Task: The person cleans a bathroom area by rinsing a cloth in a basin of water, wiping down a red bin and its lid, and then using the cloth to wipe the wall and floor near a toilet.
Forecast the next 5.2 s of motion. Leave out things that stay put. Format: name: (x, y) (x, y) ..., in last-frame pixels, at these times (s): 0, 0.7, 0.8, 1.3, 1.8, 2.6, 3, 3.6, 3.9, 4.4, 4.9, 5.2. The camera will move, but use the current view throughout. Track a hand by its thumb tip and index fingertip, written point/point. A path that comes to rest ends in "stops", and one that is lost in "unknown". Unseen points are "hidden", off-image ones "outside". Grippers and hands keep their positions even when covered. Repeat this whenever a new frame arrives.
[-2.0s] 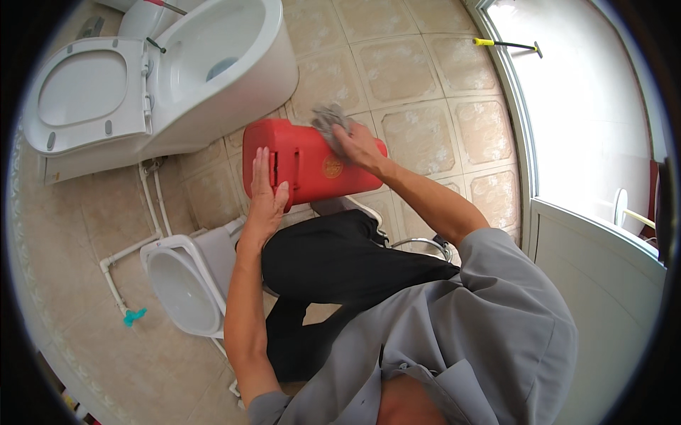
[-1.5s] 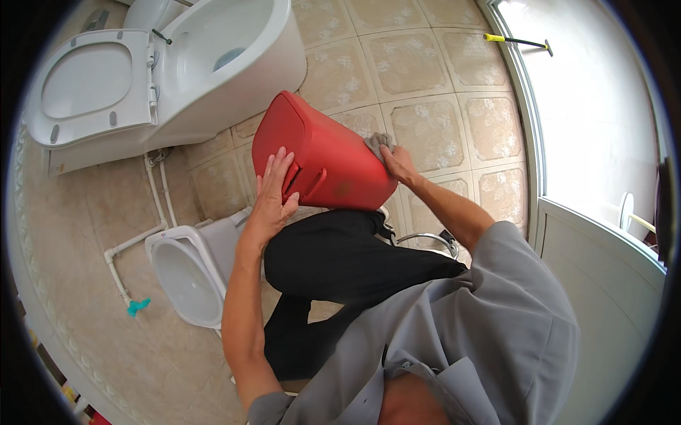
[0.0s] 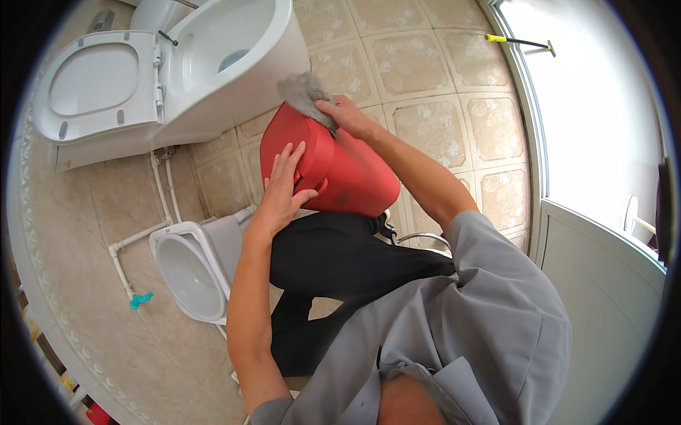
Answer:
red plastic bin with lid: (325, 161) (318, 164) (315, 166) (331, 145) (345, 145) (361, 149) (361, 148) (359, 151) (364, 138) (351, 106) (346, 107) (344, 114)
grey cloth: (305, 96) (331, 140) (321, 155) (411, 136) (420, 146) (428, 178) (427, 178) (420, 199) (406, 203) (428, 134) (419, 137) (408, 149)
left hand: (313, 196)/(300, 148) (302, 183)/(280, 140) (302, 181)/(281, 141) (359, 190)/(331, 130) (399, 190)/(373, 141) (400, 211)/(404, 158) (400, 212)/(404, 157) (357, 173)/(331, 145) (212, 284)/(196, 273) (235, 324)/(226, 316) (246, 307)/(240, 298) (246, 296)/(242, 287)
right hand: (321, 105)/(317, 117) (337, 170)/(335, 146) (335, 185)/(331, 161) (398, 145)/(401, 142) (416, 147)/(416, 146) (419, 170)/(413, 160) (426, 165)/(414, 164) (411, 180)/(415, 180) (408, 161)/(409, 169) (410, 93)/(409, 111) (402, 102)/(399, 108) (402, 106)/(396, 119)

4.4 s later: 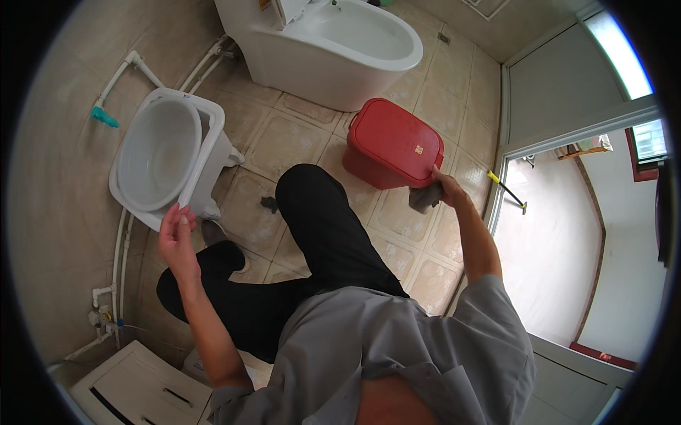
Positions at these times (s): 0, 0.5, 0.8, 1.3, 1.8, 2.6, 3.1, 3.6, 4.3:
red plastic bin with lid: (392, 146) (389, 143) (387, 145) (390, 142) (379, 146) (381, 139) (373, 147) (362, 161) (327, 139)
grey cloth: (425, 198) (420, 197) (413, 199) (411, 202) (402, 191) (384, 171) (409, 198) (407, 172) (383, 202)
left hand: (181, 216)/(177, 203) (202, 211)/(200, 201) (207, 204)/(205, 196) (212, 195)/(210, 187) (269, 146)/(264, 134) (369, 162)/(384, 120) (352, 137)/(356, 107) (337, 140)/(339, 124) (295, 127)/(286, 109)
right hand: (435, 165)/(422, 176) (425, 166)/(416, 171) (425, 168)/(411, 175) (398, 170)/(397, 171) (374, 174)/(382, 182) (364, 174)/(377, 161) (416, 196)/(406, 183) (417, 173)/(410, 160) (395, 201)/(387, 193)

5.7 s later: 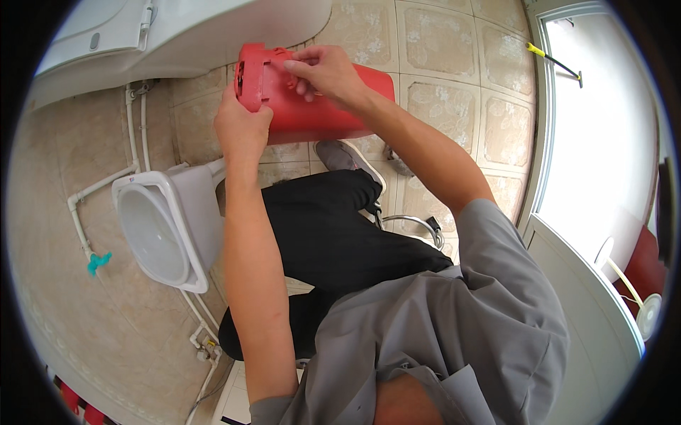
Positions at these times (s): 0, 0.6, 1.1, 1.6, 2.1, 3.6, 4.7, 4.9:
red plastic bin with lid: (309, 103) (309, 111) (311, 113) (309, 113) (309, 112) (319, 98) (327, 98) (328, 96)
small red bin handle: (287, 64) (287, 75) (298, 69) (300, 73) (305, 70) (325, 70) (330, 76) (327, 77)
left hand: (259, 106)/(243, 84) (263, 103)/(246, 84) (281, 100)/(258, 75) (284, 101)/(257, 75) (286, 100)/(261, 71) (320, 90)/(284, 68) (324, 98)/(292, 71) (324, 100)/(287, 72)
right hand: (289, 64)/(290, 64) (282, 74)/(287, 61) (292, 71)/(295, 54) (293, 74)/(300, 54) (299, 72)/(304, 56) (326, 35)/(295, 28) (332, 51)/(297, 40) (330, 51)/(294, 41)

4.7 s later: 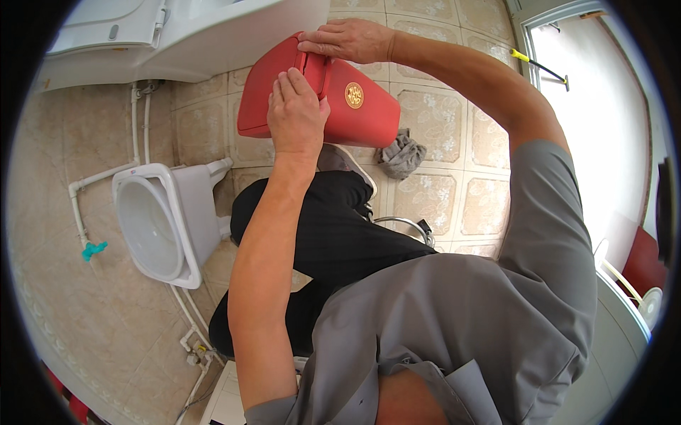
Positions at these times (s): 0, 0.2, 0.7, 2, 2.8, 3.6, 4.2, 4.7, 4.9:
red plastic bin with lid: (322, 96) (323, 94) (324, 96) (323, 97) (327, 100) (346, 78) (372, 73) stops
small red bin handle: (326, 76) (322, 77) (321, 81) (329, 84) (303, 84) (266, 63) (277, 61) stops
left hand: (319, 96)/(292, 70) (319, 98)/(288, 71) (313, 98)/(281, 61) (319, 105)/(295, 72) (295, 102)/(270, 73) (265, 94)/(244, 78) (270, 92)/(255, 73) stops
right hand: (328, 55)/(298, 44) (327, 55)/(295, 44) (324, 54)/(294, 46) (328, 73)/(329, 88) (311, 109)/(298, 95) (437, 94)/(442, 82) (462, 103)/(473, 84) (460, 108)/(473, 89) (460, 113)/(473, 92)

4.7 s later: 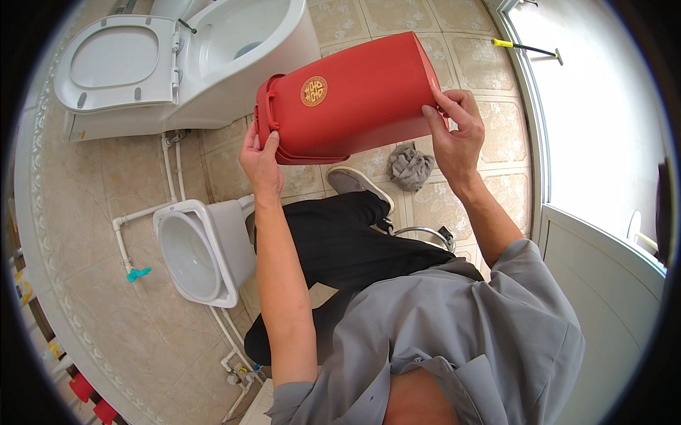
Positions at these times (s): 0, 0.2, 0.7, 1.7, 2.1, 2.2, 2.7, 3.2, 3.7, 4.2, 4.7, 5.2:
red plastic bin with lid: (347, 101) (347, 100) (345, 105) (350, 102) (362, 104) (361, 104) (339, 117) (334, 111) (301, 122) (311, 118) (337, 126) (369, 105)
small red bin handle: (269, 107) (268, 107) (264, 112) (260, 111) (257, 112) (257, 112) (261, 118) (287, 107) (320, 100) (366, 103) hidden hidden
left hand: (274, 131)/(259, 118) (275, 129)/(259, 117) (271, 128)/(254, 120) (249, 134)/(247, 119) (248, 131)/(250, 117) (255, 129)/(251, 117) (266, 130)/(251, 125) (290, 124)/(255, 116) (324, 129)/(295, 100) (366, 144)/(354, 105) (294, 125)/(278, 117) (267, 148)/(293, 138)
right hand: (426, 110)/(431, 89) (426, 114)/(430, 92) (428, 123)/(432, 101) (435, 135)/(443, 113) (422, 163)/(430, 140) (421, 165)/(429, 141) (432, 142)/(438, 126) (415, 139)/(421, 130) (377, 142)/(382, 135) (379, 98)/(372, 101) (396, 89)/(390, 106) (421, 74)/(409, 82)

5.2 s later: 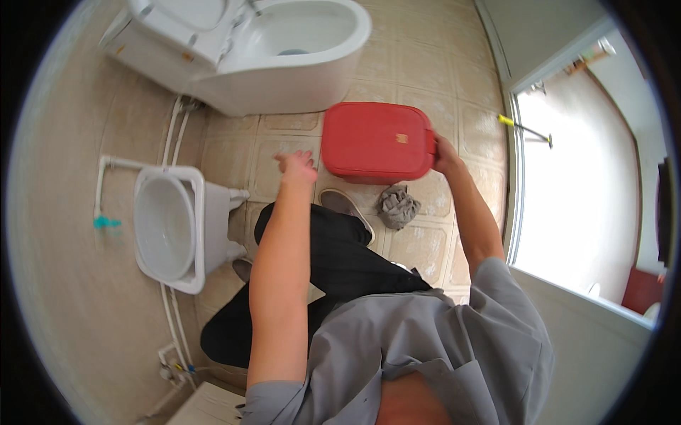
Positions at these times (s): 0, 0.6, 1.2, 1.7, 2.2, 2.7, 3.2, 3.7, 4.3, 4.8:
red plastic bin with lid: (378, 142) (394, 140) (379, 143) (396, 136) (401, 129) (384, 127) (386, 125) (379, 129) (374, 132) (374, 132)
left hand: (276, 151)/(299, 151) (303, 129)/(331, 139) (302, 132)/(318, 144) (318, 103)/(350, 104) (329, 114)/(342, 118) (321, 124)/(331, 128) (374, 136)/(340, 103) (376, 153)/(380, 134) (236, 129)/(227, 116) (213, 247)/(210, 237)
right hand: (430, 128)/(418, 132) (448, 120)/(432, 128) (421, 126)/(416, 137) (461, 122)/(448, 127) (452, 117)/(439, 119) (432, 112)/(419, 117) (449, 118)/(429, 121) (433, 119)/(423, 122) (412, 181)/(419, 179) (404, 213)/(403, 202)

